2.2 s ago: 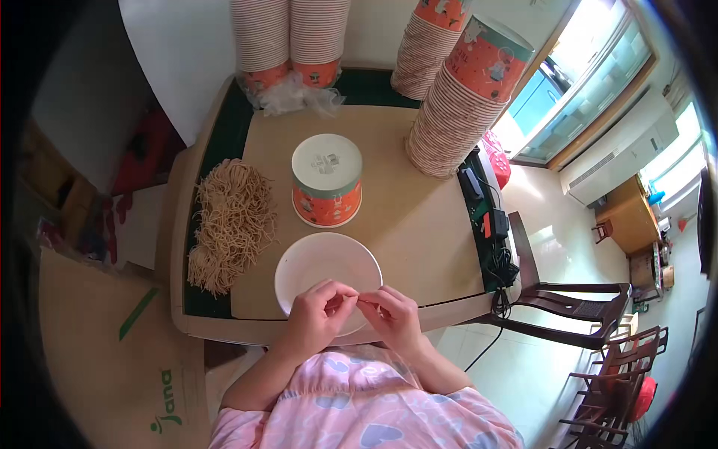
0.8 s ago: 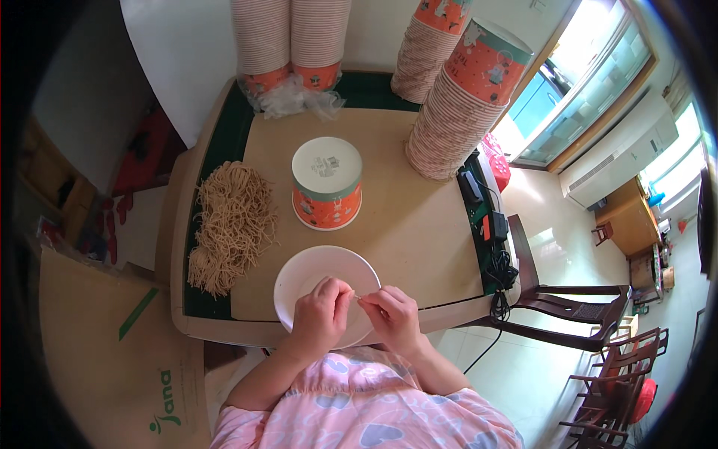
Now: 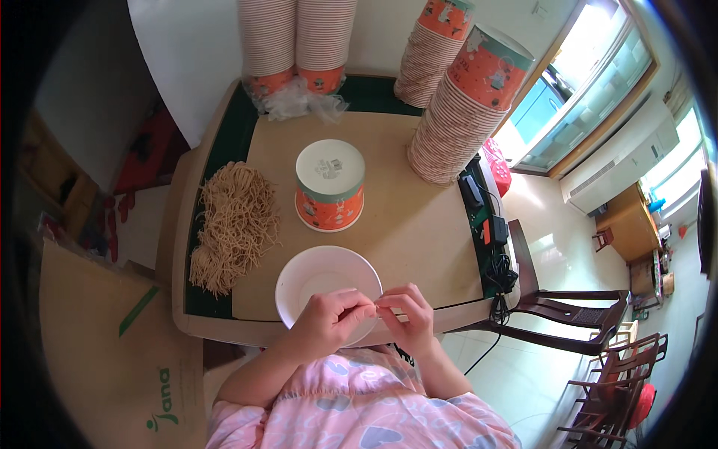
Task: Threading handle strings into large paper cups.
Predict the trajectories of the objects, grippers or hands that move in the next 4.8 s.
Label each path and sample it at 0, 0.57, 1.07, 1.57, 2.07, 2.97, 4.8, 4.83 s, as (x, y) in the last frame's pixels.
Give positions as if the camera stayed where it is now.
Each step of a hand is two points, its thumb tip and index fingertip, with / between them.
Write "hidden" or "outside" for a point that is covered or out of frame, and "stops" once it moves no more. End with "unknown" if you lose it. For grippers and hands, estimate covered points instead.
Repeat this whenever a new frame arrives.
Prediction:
large orange paper cup with white interior: (328, 294) (350, 283) (348, 251) (355, 249) (359, 243) (354, 244) (353, 258) (353, 258)
tan handle string: (374, 305) (359, 273) (325, 309) (360, 299) (368, 314) (380, 297) (342, 267) (341, 267)
left hand: (370, 310)/(368, 311) (325, 296)/(338, 287) (316, 288)/(336, 267) (327, 294)/(340, 276) (354, 303)/(352, 293) (376, 291)/(378, 277) (384, 291)/(386, 285) (384, 292)/(386, 286)
right hand: (380, 306)/(383, 301) (402, 266)/(402, 264) (380, 253)/(376, 240) (388, 313)/(381, 304) (416, 328)/(416, 313) (396, 287)/(395, 284) (390, 293)/(389, 291) (390, 293)/(389, 291)

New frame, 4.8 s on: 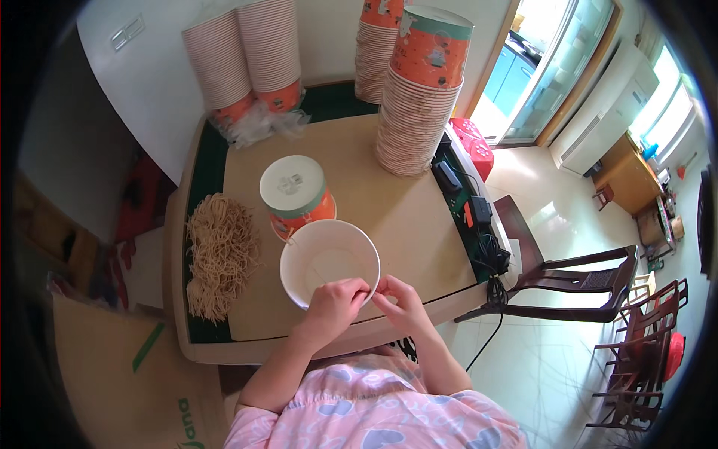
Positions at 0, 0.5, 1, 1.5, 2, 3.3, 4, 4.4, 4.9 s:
large orange paper cup with white interior: (330, 266) (327, 267) (326, 271) (324, 275) (325, 274) (323, 276) (322, 276) (323, 277) (318, 281)
tan handle string: (320, 276) (316, 278) (316, 279) (363, 294) (364, 293) (367, 295) (358, 295) (363, 292) (366, 297)
left hand: (365, 294)/(366, 288) (364, 292)/(363, 287) (363, 292)/(359, 291) (362, 291)/(358, 290) (367, 296)/(368, 290) (369, 298)/(368, 296) (361, 294)/(359, 293) (361, 293)/(357, 286) (364, 295)/(356, 309)

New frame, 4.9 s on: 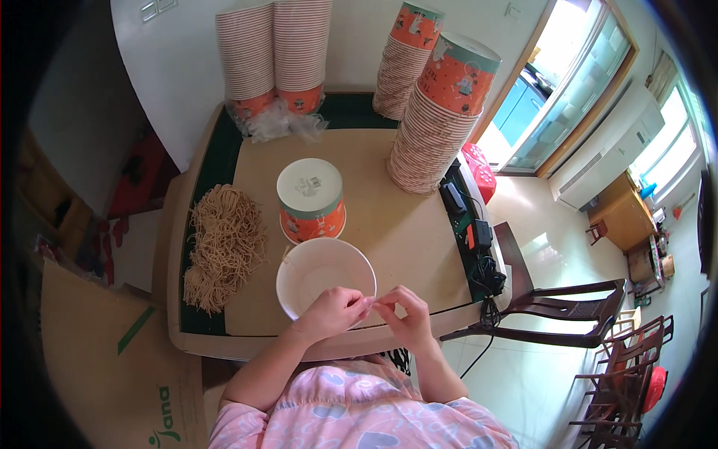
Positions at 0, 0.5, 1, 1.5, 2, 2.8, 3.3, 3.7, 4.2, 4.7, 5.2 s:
large orange paper cup with white interior: (325, 284) (327, 289) (327, 291) (321, 283) (320, 292) (318, 293) (317, 292) (315, 294) stops
tan handle string: (370, 304) (304, 292) (365, 308) (292, 287) (300, 305) (301, 299) (298, 297) (296, 298) (297, 305) (297, 305) (344, 308)
left hand: (369, 302)/(358, 315) (362, 298)/(355, 310) (366, 301)/(354, 312) (367, 295)/(366, 302) (366, 309)/(364, 308) (361, 315)/(358, 313) (358, 311)/(355, 306) (356, 311)/(355, 306) (358, 314)/(356, 311) (359, 311)/(356, 311) (355, 309)/(352, 309)
right hand: (375, 307)/(381, 305) (358, 317)/(360, 311) (356, 321)/(360, 315) (364, 306)/(370, 305) (375, 301)/(377, 305) (368, 314)/(361, 306) (367, 310)/(364, 307) stops

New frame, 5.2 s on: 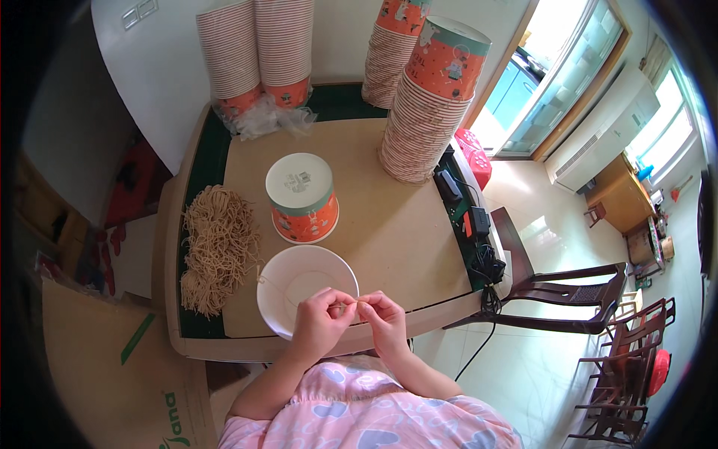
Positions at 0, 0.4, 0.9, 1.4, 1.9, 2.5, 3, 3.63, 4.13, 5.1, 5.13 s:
left hand: (352, 305)/(349, 306) (342, 302)/(340, 302) (338, 302)/(335, 302) (338, 303)/(335, 301) (340, 307)/(338, 302) (342, 310)/(340, 303) (339, 312)/(337, 307) (339, 311)/(338, 298) (329, 298)/(329, 282) (341, 313)/(342, 293) (341, 313)/(343, 294)
right hand: (360, 304)/(356, 301) (347, 311)/(349, 303) stops

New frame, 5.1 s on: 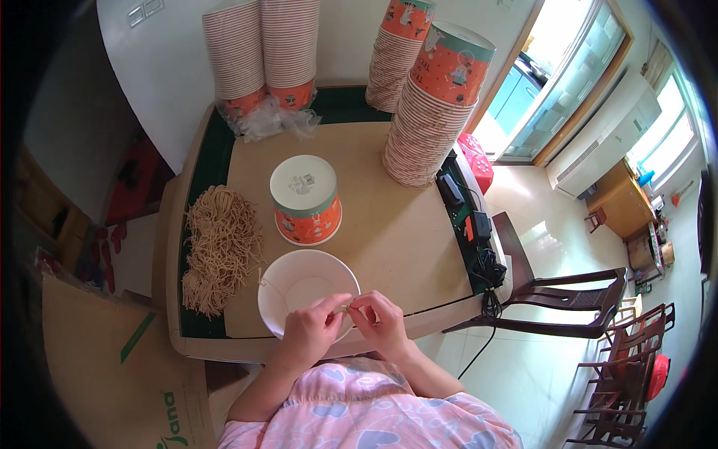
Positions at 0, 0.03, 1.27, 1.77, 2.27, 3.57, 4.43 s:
left hand: (343, 315)/(344, 295) (343, 314)/(345, 296) (340, 313)/(336, 309) (343, 314)/(349, 302) (340, 312)/(345, 296) (338, 313)/(336, 308) (344, 310)/(337, 313)

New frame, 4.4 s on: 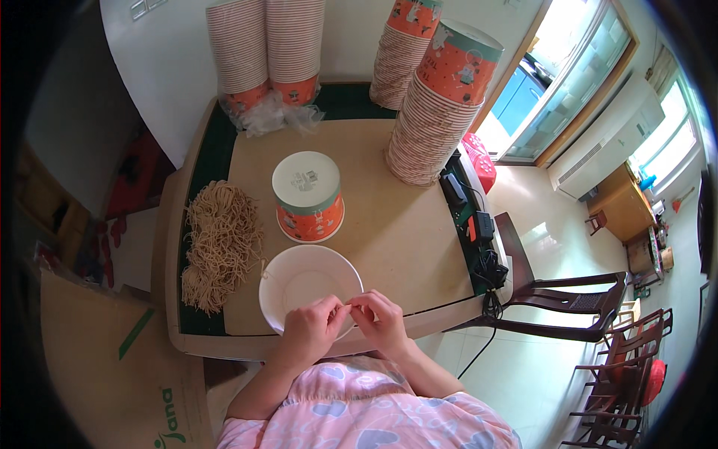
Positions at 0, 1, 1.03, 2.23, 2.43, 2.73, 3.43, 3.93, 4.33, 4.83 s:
large orange paper cup with white interior: (311, 292) (311, 291) (311, 291) (312, 291) (312, 291) (318, 291) (311, 291) (319, 286) (324, 297) (327, 286)
tan handle string: (348, 306) (346, 307) (346, 307) (350, 305) (351, 302) (356, 304) (364, 313) (340, 284) (319, 249) hidden
left hand: (345, 309)/(338, 312) (344, 305)/(336, 312) (344, 305)/(337, 312) (350, 305)/(341, 309) (352, 304)/(346, 299) (353, 313)/(351, 305) (361, 326)/(362, 331) (315, 285)/(313, 284) (279, 258)/(275, 260) (280, 277)/(284, 280)
right hand: (350, 310)/(352, 304) (347, 313)/(350, 308) (347, 313)/(350, 308) (352, 311)/(355, 306) (356, 308)/(358, 304) (362, 307)/(362, 300) (364, 307)/(366, 301) (365, 284)/(367, 280) (359, 252)/(359, 253) (352, 262)/(345, 258)

